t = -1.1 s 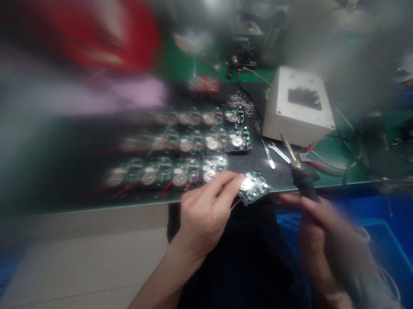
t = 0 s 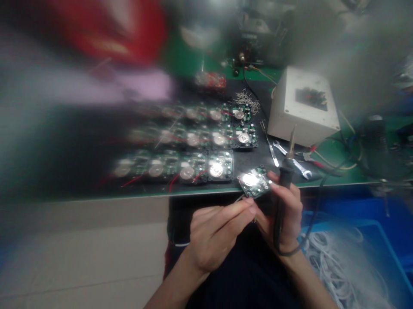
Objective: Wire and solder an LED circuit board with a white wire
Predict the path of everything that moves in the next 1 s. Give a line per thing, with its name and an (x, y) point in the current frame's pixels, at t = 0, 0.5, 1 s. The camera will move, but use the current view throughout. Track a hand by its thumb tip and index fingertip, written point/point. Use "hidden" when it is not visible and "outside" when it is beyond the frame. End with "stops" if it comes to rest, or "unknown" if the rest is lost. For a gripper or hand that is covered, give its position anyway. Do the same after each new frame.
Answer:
white wire: (237, 201) (235, 203) (180, 246)
left hand: (243, 219)/(255, 213) (242, 225)/(255, 216) (242, 202)/(241, 192)

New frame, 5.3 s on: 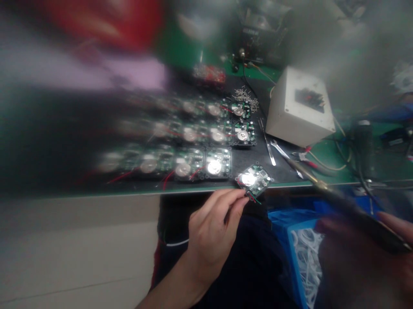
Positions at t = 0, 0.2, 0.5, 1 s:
black soldering iron: hidden (319, 190) (297, 181) (291, 184)

